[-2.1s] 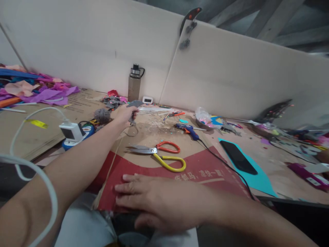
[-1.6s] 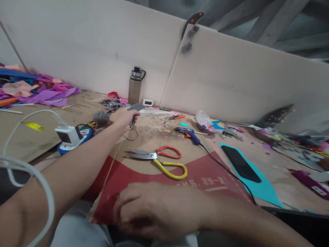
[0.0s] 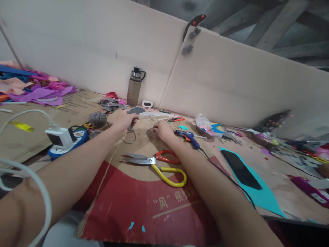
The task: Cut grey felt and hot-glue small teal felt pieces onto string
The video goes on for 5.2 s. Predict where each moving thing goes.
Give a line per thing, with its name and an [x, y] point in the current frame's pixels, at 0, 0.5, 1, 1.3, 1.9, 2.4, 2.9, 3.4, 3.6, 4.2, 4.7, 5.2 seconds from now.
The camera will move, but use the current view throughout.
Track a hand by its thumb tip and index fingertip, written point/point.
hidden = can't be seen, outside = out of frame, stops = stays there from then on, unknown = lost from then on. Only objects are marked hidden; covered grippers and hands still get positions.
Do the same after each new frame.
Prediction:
left hand: [140, 117]/[137, 115] [140, 116]/[137, 115] [137, 111]/[138, 113] [127, 102]/[137, 109] [126, 103]/[136, 109] [128, 105]/[137, 111] stops
right hand: [156, 129]/[154, 130] [156, 127]/[156, 128] [154, 128]/[153, 128] [155, 127]/[154, 128] [158, 126]/[153, 125] [154, 132]/[152, 132] [158, 128]/[156, 130] [154, 130]/[152, 132] [156, 128]/[154, 131] [158, 144]/[154, 144] [168, 136]/[165, 138] [166, 136]/[162, 138]

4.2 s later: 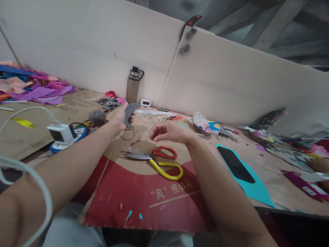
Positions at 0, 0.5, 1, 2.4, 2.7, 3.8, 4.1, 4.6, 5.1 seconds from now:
right hand: [155, 140]/[152, 140] [166, 133]/[162, 135] [164, 133]/[160, 135] [153, 131]/[150, 130] [152, 129]/[151, 130] unknown

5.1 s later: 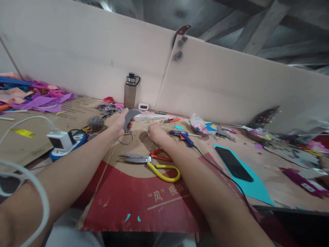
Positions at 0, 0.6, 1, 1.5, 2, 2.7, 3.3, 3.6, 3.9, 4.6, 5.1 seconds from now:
right hand: [150, 133]/[149, 133] [152, 132]/[151, 133] [152, 131]/[152, 133] [150, 133]/[149, 134] [154, 130]/[153, 134] [155, 128]/[153, 131] [153, 132]/[152, 133] [156, 129]/[154, 131] [155, 131]/[153, 133] [154, 130]/[153, 133] [151, 131]/[151, 132]

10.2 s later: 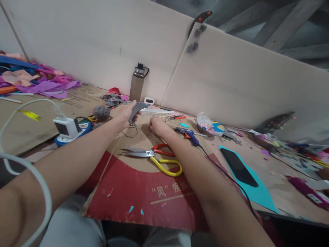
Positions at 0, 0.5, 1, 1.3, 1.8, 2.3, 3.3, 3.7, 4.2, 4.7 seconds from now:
right hand: [152, 126]/[150, 127] [158, 121]/[155, 121] [153, 126]/[151, 128] [154, 123]/[153, 126] [154, 123]/[151, 120] [153, 124]/[152, 122] [154, 124]/[152, 125] [162, 123]/[157, 121] [159, 125]/[157, 126] [159, 124]/[158, 126]

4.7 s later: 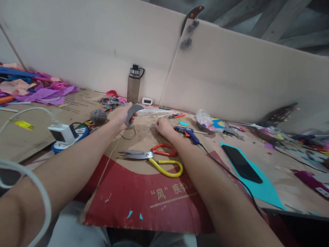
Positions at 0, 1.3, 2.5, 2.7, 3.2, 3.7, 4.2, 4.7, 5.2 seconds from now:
curved grey felt piece with string: [132, 110] [131, 108] [132, 111] [133, 111] [133, 111] [133, 110] [133, 110] [137, 111] [142, 112]
left hand: [131, 102]/[137, 108] [130, 102]/[136, 107] [132, 102]/[138, 108] [133, 102]/[138, 109] [133, 102]/[137, 109] [133, 102]/[137, 109] [133, 102]/[137, 109] [137, 104]/[139, 112] [141, 109]/[139, 116]
right hand: [158, 124]/[157, 126] [158, 126]/[155, 128] [160, 123]/[156, 120] [153, 125]/[150, 126] [158, 122]/[155, 123] unknown

